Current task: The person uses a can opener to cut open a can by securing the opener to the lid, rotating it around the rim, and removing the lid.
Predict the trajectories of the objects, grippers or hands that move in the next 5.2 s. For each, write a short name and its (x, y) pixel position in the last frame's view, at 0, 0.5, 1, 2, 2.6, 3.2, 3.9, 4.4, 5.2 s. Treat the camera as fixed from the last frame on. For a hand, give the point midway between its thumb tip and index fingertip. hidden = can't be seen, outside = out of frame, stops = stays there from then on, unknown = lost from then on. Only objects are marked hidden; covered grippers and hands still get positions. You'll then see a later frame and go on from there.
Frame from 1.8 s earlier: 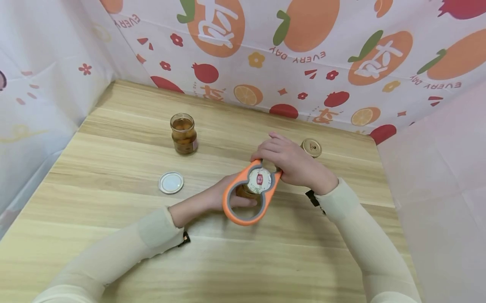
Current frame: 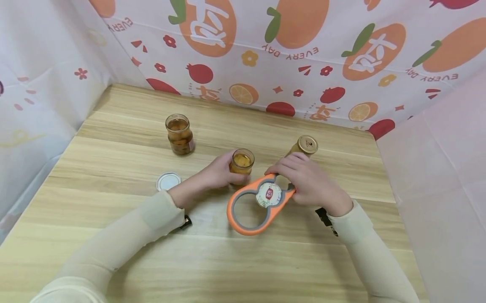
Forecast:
orange and gray jar opener: (262, 202) (264, 203) (266, 201) (262, 203) (258, 203) (258, 199) (251, 199) stops
glass jar of orange fruit: (241, 167) (240, 161) (240, 153) (239, 143) stops
white lid with red logo: (269, 194) (271, 195) (273, 195) (268, 196) (265, 196) (265, 192) (259, 193) stops
left hand: (237, 168) (236, 161) (235, 154) (235, 142) (231, 140) (216, 145) (238, 188) (239, 185) (244, 185)
right hand: (259, 185) (262, 184) (265, 184) (258, 186) (255, 185) (261, 179) (256, 179) (249, 178) (244, 179)

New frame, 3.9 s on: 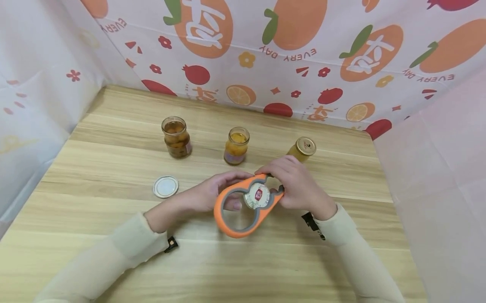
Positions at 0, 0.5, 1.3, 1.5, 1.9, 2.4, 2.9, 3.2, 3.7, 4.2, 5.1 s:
orange and gray jar opener: (250, 203) (246, 205) (246, 204) (246, 205) (246, 207) (246, 206) (252, 206) (258, 206) (262, 204) (264, 199) (268, 198)
white lid with red logo: (257, 196) (252, 198) (251, 203) (251, 204) (253, 207) (251, 209) (243, 188) (237, 189) (231, 188) (230, 187) (234, 190)
left hand: (236, 192) (237, 189) (243, 189) (241, 189) (241, 192) (241, 190) (234, 186) (230, 183) (227, 186) (226, 189) (223, 193)
right hand: (254, 182) (247, 181) (242, 183) (241, 183) (243, 183) (246, 182) (251, 183) (260, 183) (266, 184) (269, 180) (268, 179)

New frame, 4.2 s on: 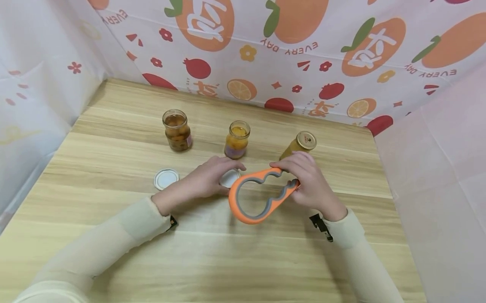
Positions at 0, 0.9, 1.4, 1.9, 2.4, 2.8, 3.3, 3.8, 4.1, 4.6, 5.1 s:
orange and gray jar opener: (264, 193) (268, 192) (275, 188) (285, 187) (289, 188) (288, 187) (288, 186) (289, 185) (288, 185) (287, 182) (285, 182)
slim glass jar of yellow fruit: (299, 147) (299, 147) (299, 147) (299, 147) (299, 147) (301, 145) (300, 146) (296, 152) (291, 156) (284, 165) (281, 178)
gold metal lid: (306, 140) (306, 140) (306, 140) (306, 140) (306, 140) (307, 139) (307, 140) (301, 147) (297, 151) (290, 158) (290, 173)
left hand: (226, 183) (223, 187) (257, 177) (272, 147) (288, 141) (292, 143) (292, 146) (287, 153) (284, 158) (284, 169) (279, 179)
right hand: (269, 174) (268, 173) (278, 168) (286, 169) (292, 170) (291, 170) (292, 170) (294, 168) (294, 168) (294, 167) (289, 168)

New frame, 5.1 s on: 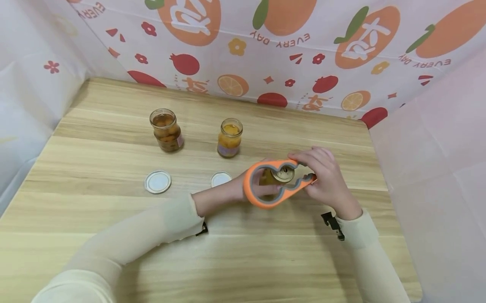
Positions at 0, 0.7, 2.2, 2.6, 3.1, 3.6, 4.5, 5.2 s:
gold metal lid: (284, 173) (277, 180) (280, 179) stops
left hand: (273, 179) (267, 185) (277, 183) (277, 183) (276, 182) (277, 183) (277, 185) (277, 192)
right hand: (283, 167) (276, 169) (269, 179) (268, 184) (269, 183) (270, 184) (269, 184) (267, 179)

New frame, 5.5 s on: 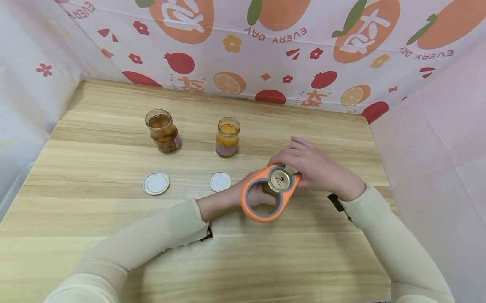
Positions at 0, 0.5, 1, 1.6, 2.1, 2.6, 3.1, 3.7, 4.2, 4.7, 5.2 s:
orange and gray jar opener: (272, 189) (277, 189) (278, 190) (280, 188) (296, 187) (302, 194) (305, 195) (304, 198) (303, 198) stops
slim glass jar of yellow fruit: (272, 186) (273, 186) (274, 187) (276, 186) (274, 180) (276, 175) (278, 167) (282, 157) (285, 151) (285, 147) (286, 144)
gold metal lid: (279, 180) (280, 180) (279, 180) (282, 178) (300, 177) (308, 185) (310, 187) (309, 190) stops
left hand: (276, 186) (273, 189) (274, 186) (273, 187) (274, 186) (273, 181) (276, 171) (278, 159) (280, 154) (281, 150) (282, 147)
right hand: (262, 179) (258, 171) (257, 171) (261, 168) (281, 168) (288, 179) (292, 179) (291, 184) (290, 184) stops

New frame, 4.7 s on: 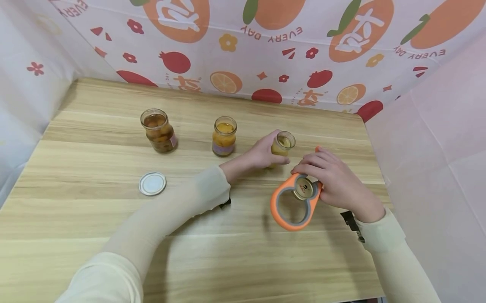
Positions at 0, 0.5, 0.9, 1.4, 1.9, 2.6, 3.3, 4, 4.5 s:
orange and gray jar opener: (297, 196) (296, 197) (296, 197) (295, 196) (291, 194) (290, 192) (288, 195) (302, 189) (315, 185)
gold metal lid: (303, 189) (302, 189) (302, 188) (302, 187) (297, 186) (295, 185) (294, 187) (282, 189) (276, 190)
left hand: (277, 149) (278, 146) (279, 143) (275, 140) (262, 139) (270, 185) (273, 180) (272, 191) (271, 194)
right hand: (285, 182) (283, 184) (284, 184) (283, 183) (280, 180) (279, 177) (277, 178) (290, 174) (300, 174)

